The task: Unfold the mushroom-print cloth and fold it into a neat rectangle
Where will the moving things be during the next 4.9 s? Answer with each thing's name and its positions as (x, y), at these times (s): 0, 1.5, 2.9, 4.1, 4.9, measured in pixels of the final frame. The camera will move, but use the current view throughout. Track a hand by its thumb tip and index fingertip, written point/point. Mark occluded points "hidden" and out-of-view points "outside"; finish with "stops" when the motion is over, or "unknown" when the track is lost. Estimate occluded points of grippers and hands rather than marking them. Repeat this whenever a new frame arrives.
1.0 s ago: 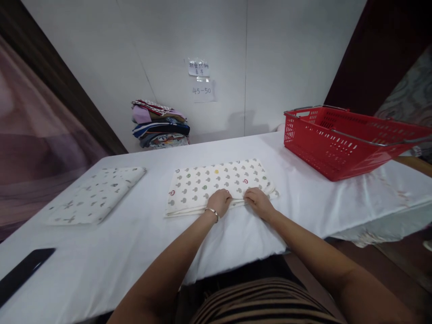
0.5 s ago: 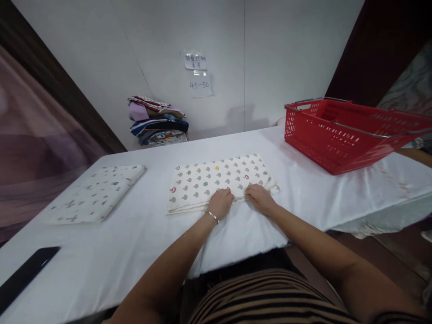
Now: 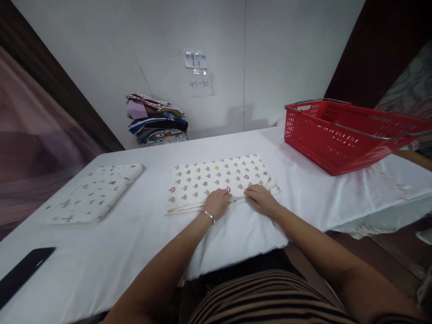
white mushroom-print cloth: (220, 182) (214, 183) (229, 182) stops
left hand: (229, 202)/(231, 199) (227, 201)/(230, 201) (232, 203)/(236, 202) (205, 205)/(206, 207) (201, 211)/(203, 210)
right hand: (249, 198)/(244, 195) (265, 194)/(260, 186) (275, 179)/(280, 176) (226, 200)/(226, 203) (228, 204)/(225, 204)

